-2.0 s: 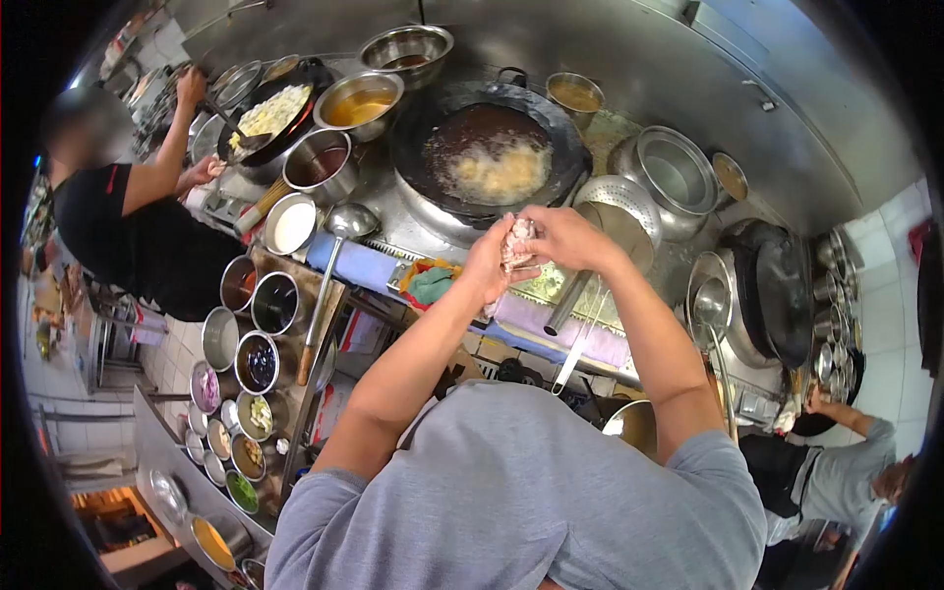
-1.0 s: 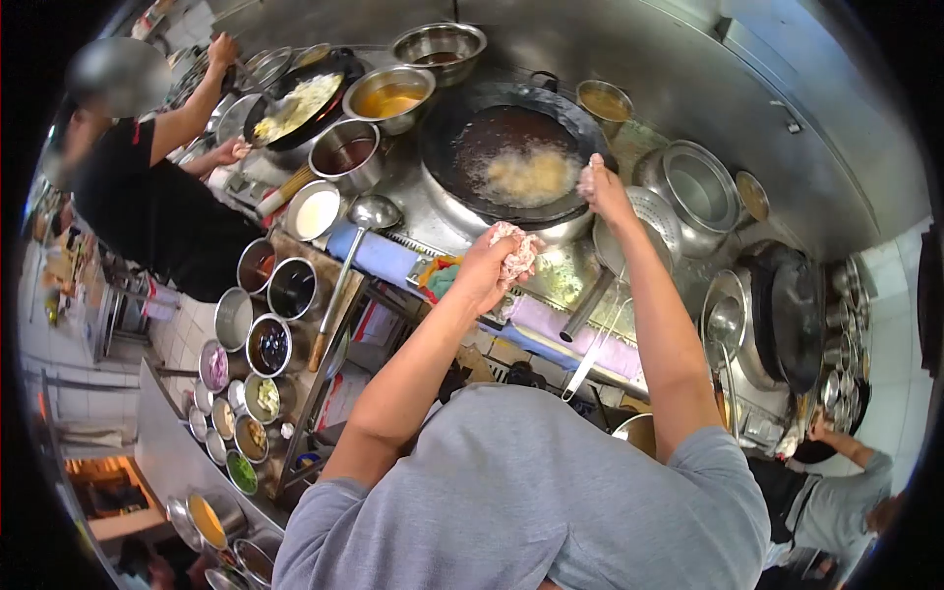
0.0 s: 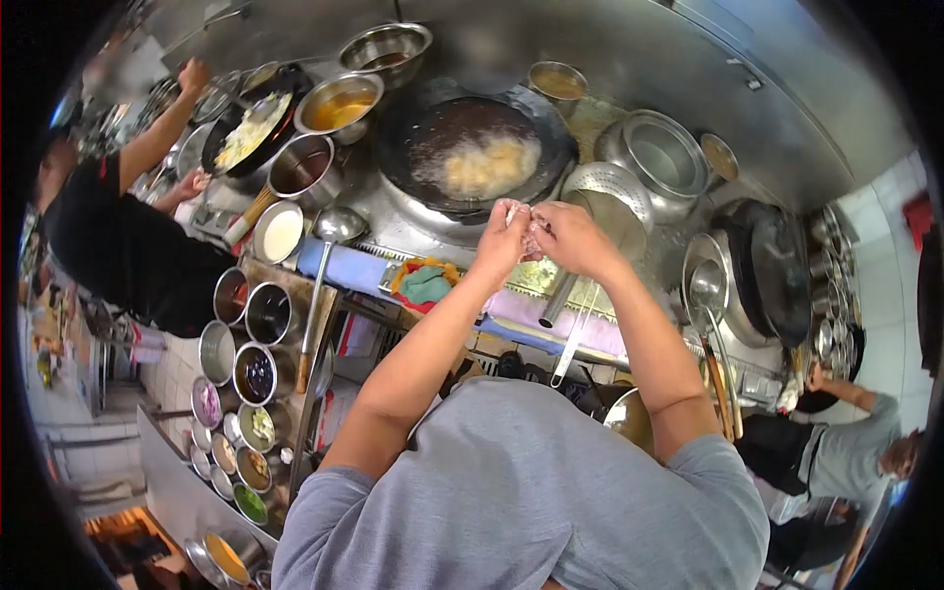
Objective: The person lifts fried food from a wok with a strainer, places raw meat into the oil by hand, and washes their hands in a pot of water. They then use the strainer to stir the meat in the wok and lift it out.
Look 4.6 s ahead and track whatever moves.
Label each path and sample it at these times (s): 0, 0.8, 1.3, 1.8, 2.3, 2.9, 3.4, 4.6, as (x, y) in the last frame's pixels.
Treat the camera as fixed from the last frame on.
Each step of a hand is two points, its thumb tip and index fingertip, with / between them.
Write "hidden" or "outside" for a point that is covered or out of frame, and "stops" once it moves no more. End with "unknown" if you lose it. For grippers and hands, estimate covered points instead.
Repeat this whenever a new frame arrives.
handful of battered raw meat: (527, 230) (532, 231) (494, 234) (365, 274) (346, 268) (331, 215) (340, 204) (333, 193)
left hand: (522, 204)/(527, 207) (535, 215)/(535, 212) (498, 214)/(494, 214) (359, 259)/(361, 253) (335, 258)/(335, 244) (315, 188)/(334, 188) (328, 185)/(340, 176) (332, 181)/(339, 183)
right hand: (536, 224)/(542, 216) (555, 213)/(551, 198) (586, 181)/(576, 187) (494, 153)/(488, 156) (362, 165)/(362, 165) (333, 193)/(334, 195) (334, 143)/(330, 149) (336, 160)/(335, 156)

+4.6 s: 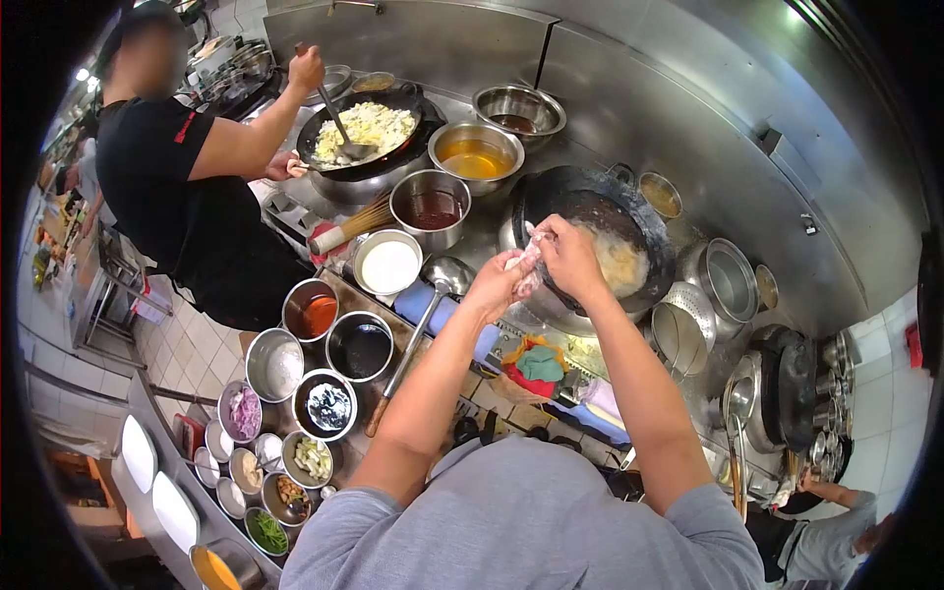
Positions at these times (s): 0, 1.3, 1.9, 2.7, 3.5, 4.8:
handful of battered raw meat: (527, 264) (505, 264) (437, 338) (478, 282) (535, 280) (451, 331)
left hand: (528, 251)/(531, 255) (525, 256)/(512, 246) (421, 317)/(432, 320) (467, 274)/(473, 260) (535, 270)/(536, 274) (438, 316)/(446, 309)
right hand: (545, 235)/(544, 230) (566, 242)/(553, 242) (657, 264)/(648, 273) (493, 289)/(506, 261) (549, 239)/(546, 253) (586, 265)/(582, 256)

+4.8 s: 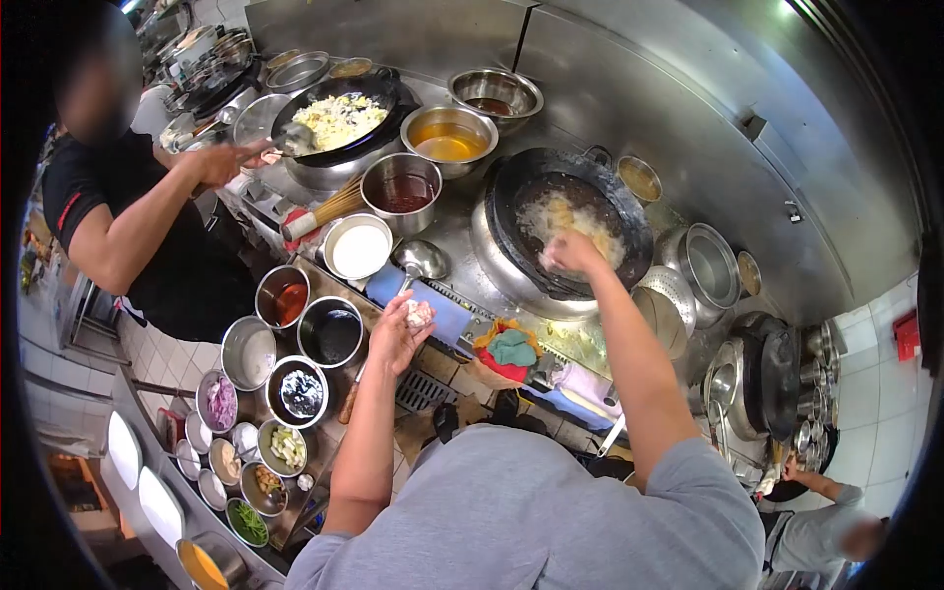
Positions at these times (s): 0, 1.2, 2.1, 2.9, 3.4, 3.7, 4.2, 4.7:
handful of battered raw meat: (417, 314) (485, 237) (539, 254) (554, 240) hidden hidden hidden hidden
left hand: (404, 299)/(412, 292) (473, 227)/(482, 222) (412, 270)/(428, 285) (468, 254)/(482, 242) (444, 358)/(471, 347) (583, 440)/(601, 438) (706, 493)/(693, 513) (778, 360)/(777, 355)
right hand: (558, 247)/(554, 238) (498, 235)/(489, 232) (548, 240)/(551, 242) (550, 243)/(551, 238) (643, 342)/(641, 328) (703, 490)/(698, 485) (677, 575)/(674, 572) (713, 507)/(707, 504)

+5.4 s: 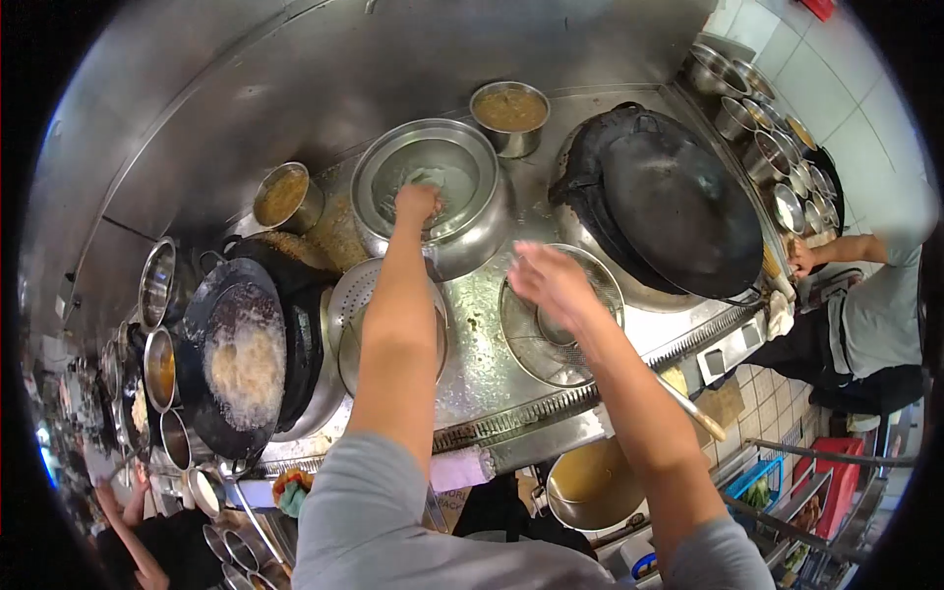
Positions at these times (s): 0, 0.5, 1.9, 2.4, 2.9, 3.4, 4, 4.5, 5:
orange hand towel: (336, 505) (336, 505) (336, 505) (336, 505) (336, 505) (336, 505) (336, 505) (332, 500) (323, 575)
left hand: (438, 185)/(432, 195) (429, 186)/(422, 189) (463, 199)/(468, 204) (433, 187)/(428, 191) (455, 195)/(453, 191) (326, 487)/(326, 479) (345, 586)/(355, 558) (329, 497)/(331, 485) outside/(335, 586)
right hand: (530, 249)/(519, 251) (448, 214)/(444, 235) (477, 218)/(469, 218) (480, 223)/(474, 234) (455, 196)/(454, 197) (538, 449)/(529, 444) outside/(443, 575) outside (331, 571)/(334, 559)

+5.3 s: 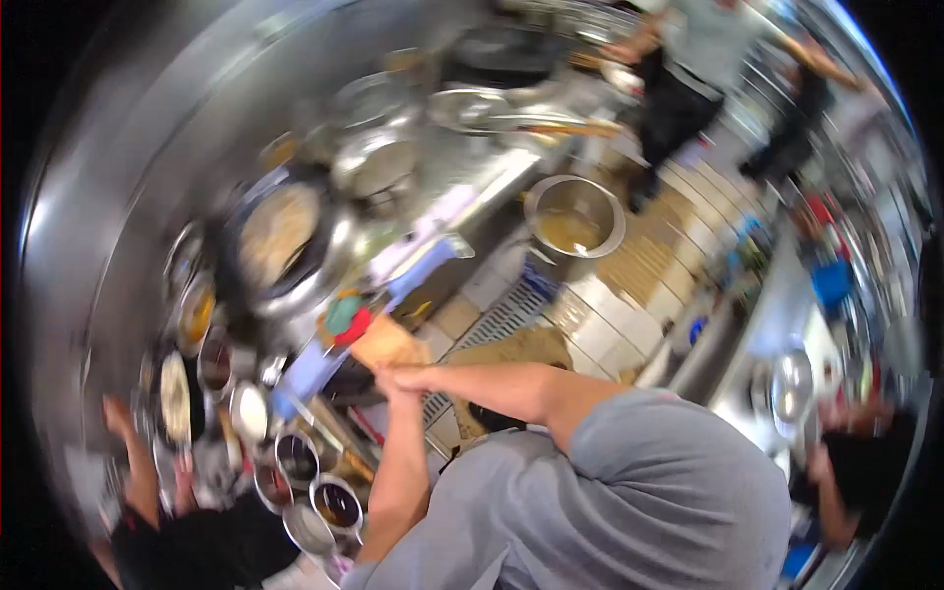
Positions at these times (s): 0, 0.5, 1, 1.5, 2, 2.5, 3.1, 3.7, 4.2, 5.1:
long-handled wire mesh strainer: (383, 168) (383, 168) (383, 168) (383, 168) (373, 163) (278, 153) (276, 237) (258, 223) (255, 233) (275, 183)
left hand: (385, 355)/(395, 346) (373, 385)/(367, 368) (414, 393)/(414, 385) (395, 417)/(396, 411) (425, 417)/(426, 415) (421, 426)/(422, 425) (452, 477)/(453, 475) (439, 471)/(441, 468) (448, 462)/(447, 459) (492, 472)/(494, 470)
right hand: (367, 347)/(359, 369) (551, 354)/(544, 371) (602, 367)/(596, 378) (467, 256)/(470, 256) (436, 171)/(427, 163) (336, 130)/(336, 136) (319, 215)/(321, 217) (314, 221)/(318, 223) (327, 240)/(326, 229) (317, 188)/(315, 189)

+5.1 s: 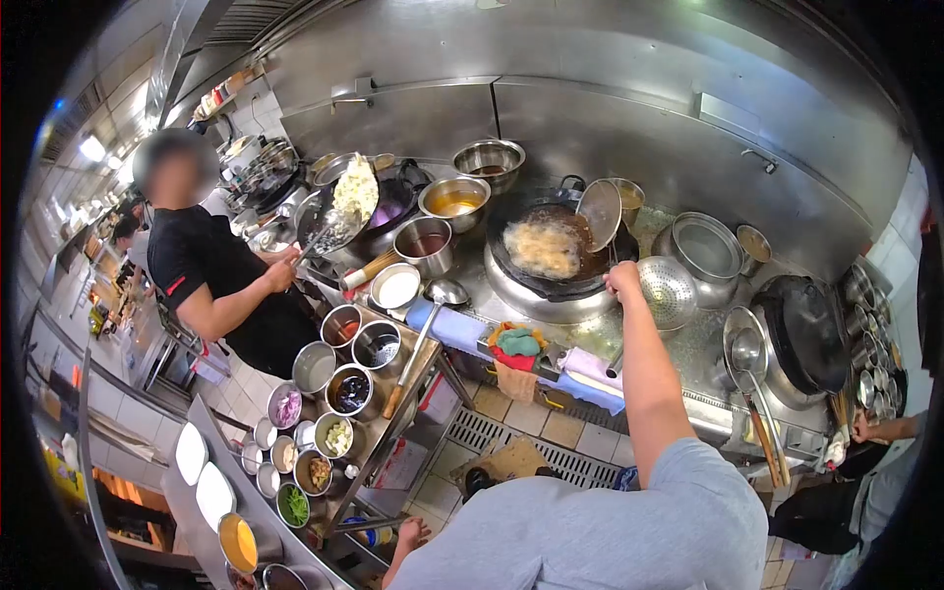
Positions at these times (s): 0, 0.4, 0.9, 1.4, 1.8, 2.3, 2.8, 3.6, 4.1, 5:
long-handled wire mesh strainer: (597, 215) (616, 209) (611, 240) (662, 171) (643, 184) (594, 230) (549, 223) (571, 207) (559, 206) (655, 224)
left hand: (426, 515)/(429, 515) (424, 502)/(426, 502) (427, 474)/(429, 474) (411, 548)/(412, 547) (422, 525)/(424, 523) (424, 490)/(425, 489) (414, 481)/(417, 482) (416, 461)/(421, 460) (418, 453)/(423, 452) (537, 287)/(537, 280)
right hand: (614, 268)/(612, 267) (633, 283)/(633, 275) (607, 305)/(613, 300) (668, 243)/(671, 235) (663, 263)/(667, 255) (628, 280)/(624, 279) (588, 297)/(588, 289) (604, 290)/(608, 280) (589, 301)/(593, 287) (652, 340)/(659, 329)

